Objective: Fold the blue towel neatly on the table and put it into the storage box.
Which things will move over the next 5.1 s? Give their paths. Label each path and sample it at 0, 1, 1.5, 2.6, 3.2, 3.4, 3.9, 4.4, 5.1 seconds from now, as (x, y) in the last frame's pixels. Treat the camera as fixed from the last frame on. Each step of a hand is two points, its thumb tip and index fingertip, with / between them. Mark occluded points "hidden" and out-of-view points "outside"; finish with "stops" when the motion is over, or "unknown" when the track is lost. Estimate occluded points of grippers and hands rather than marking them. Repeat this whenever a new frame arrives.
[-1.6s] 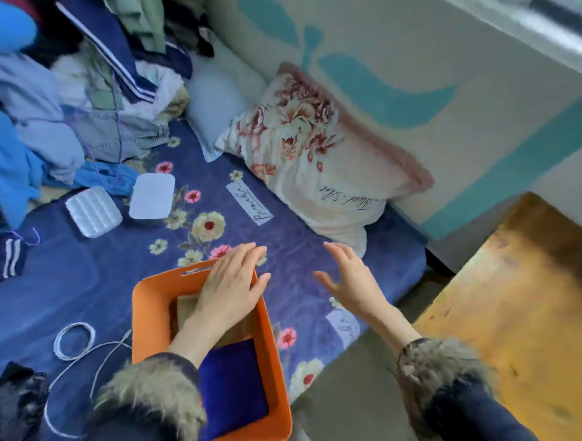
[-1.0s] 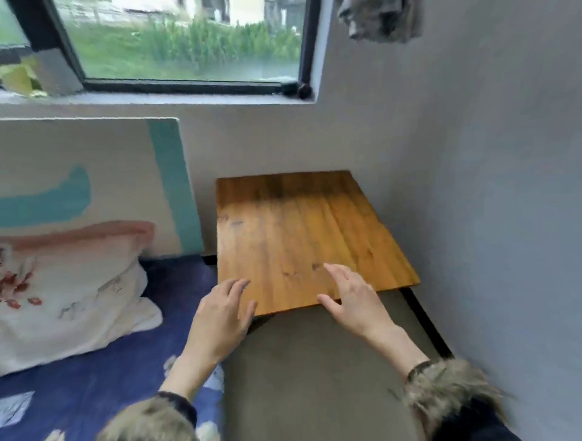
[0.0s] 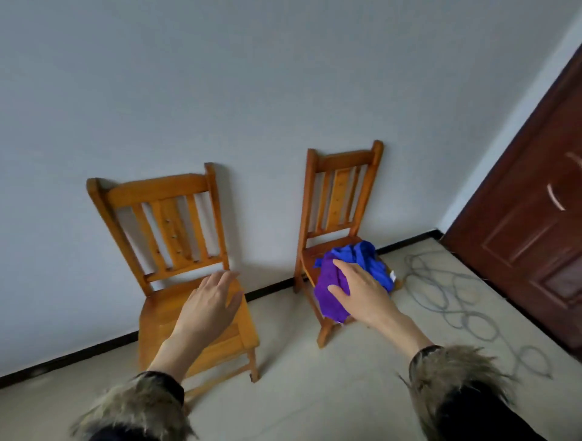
blue towel: (371, 262) (371, 262) (372, 258) (433, 165) (354, 153) (305, 190) outside hidden hidden
left hand: (243, 287)/(239, 266) (357, 247)/(357, 245) (352, 256)/(353, 258) (421, 139)/(423, 140) (326, 125)/(327, 127) (255, 161)/(263, 160) outside unknown
right hand: (328, 283)/(334, 256) (384, 244)/(385, 240) (366, 253)/(366, 257) (446, 118)/(438, 121) (355, 110)/(352, 112) (285, 134)/(285, 137) outside unknown

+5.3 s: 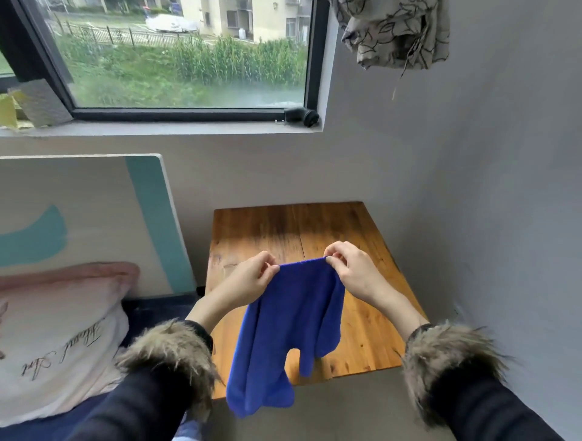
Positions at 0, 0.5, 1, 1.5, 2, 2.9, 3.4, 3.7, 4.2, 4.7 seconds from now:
blue towel: (286, 326) (302, 273) (293, 304) (280, 295) (279, 298) (289, 287) (290, 291) (290, 290) (282, 288) (284, 296)
left hand: (277, 264)/(276, 270) (280, 218)/(282, 220) (254, 317)/(244, 318) (216, 281)/(212, 277) (254, 325)/(241, 298) (236, 295)/(234, 297) (233, 298)/(231, 287) (238, 292)/(239, 285) (213, 258)/(212, 248) (237, 318)/(234, 279)
right hand: (328, 254)/(323, 261) (325, 207)/(321, 209) (294, 298)/(300, 281) (299, 308)/(304, 283) (281, 321)/(289, 294) (265, 306)/(268, 287) (266, 310)/(270, 288) (266, 310)/(269, 288) (268, 313)/(269, 286) (284, 325)/(294, 287)

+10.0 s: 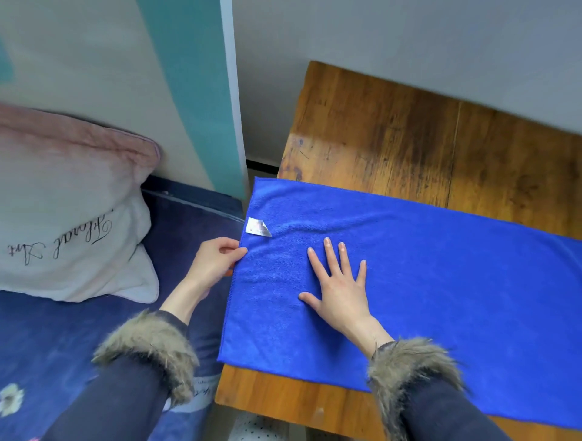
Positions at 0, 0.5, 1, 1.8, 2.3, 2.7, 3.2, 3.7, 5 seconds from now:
blue towel: (427, 298) (454, 310) (453, 311) (455, 311) (485, 318) (548, 345) outside (546, 346) outside
left hand: (245, 249)/(247, 249) (344, 259)/(347, 255) (287, 309)/(283, 309) (304, 233)/(288, 211) (359, 214)/(350, 202) (489, 246)/(507, 243) outside outside outside
right hand: (300, 290)/(312, 244) (351, 313)/(345, 311) (336, 331)/(331, 333) (335, 346)/(353, 362) (423, 366)/(418, 369) (580, 411)/outside outside outside outside

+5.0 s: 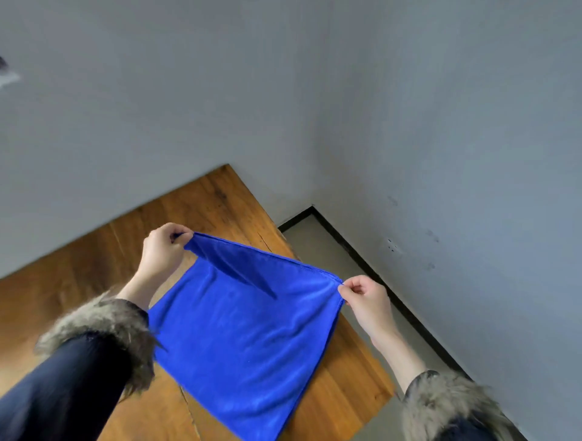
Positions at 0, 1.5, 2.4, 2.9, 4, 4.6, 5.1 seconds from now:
blue towel: (246, 327) outside (92, 407) (118, 411) (152, 379) (152, 376) (155, 375)
left hand: (185, 232)/(191, 233) outside outside outside (141, 383)/(137, 356) (103, 430)/(96, 399) (58, 436)/(49, 440)
right hand: (341, 289)/(339, 290) (40, 175)/(46, 187) (221, 357)/(221, 361) (210, 317)/(210, 321) (163, 366)/(162, 341) (205, 337)/(206, 308) (139, 401)/(138, 368)

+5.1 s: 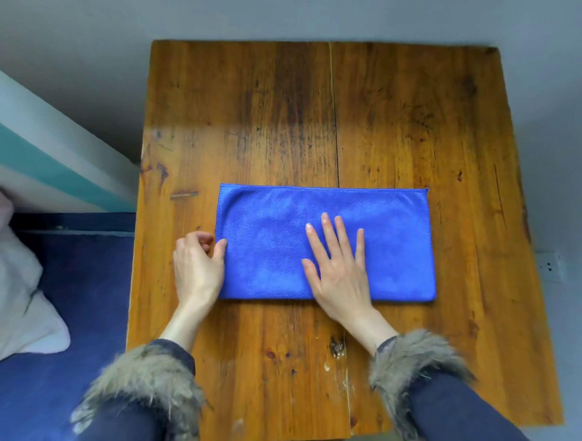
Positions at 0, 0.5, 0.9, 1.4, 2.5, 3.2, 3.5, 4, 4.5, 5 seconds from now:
blue towel: (326, 244) (325, 243) (335, 245) (387, 240) (380, 239) (377, 242) (380, 243) (381, 242) (377, 242) (382, 274)
left hand: (219, 238)/(207, 236) (225, 237)/(219, 238) (253, 228)/(248, 215) (412, 228)/(409, 209) (371, 244)/(359, 213) (374, 219)/(369, 190) (374, 223)/(371, 192) (374, 259)/(369, 231) (340, 224)/(324, 228) (334, 264)/(328, 265)
right hand: (306, 259)/(312, 226) (295, 258)/(303, 226) (315, 252)/(312, 218) (443, 278)/(429, 266) (428, 229)/(421, 235) (394, 223)/(398, 195) (399, 224)/(402, 194) (400, 260)/(402, 228) (408, 231)/(412, 248) (410, 254)/(410, 250)

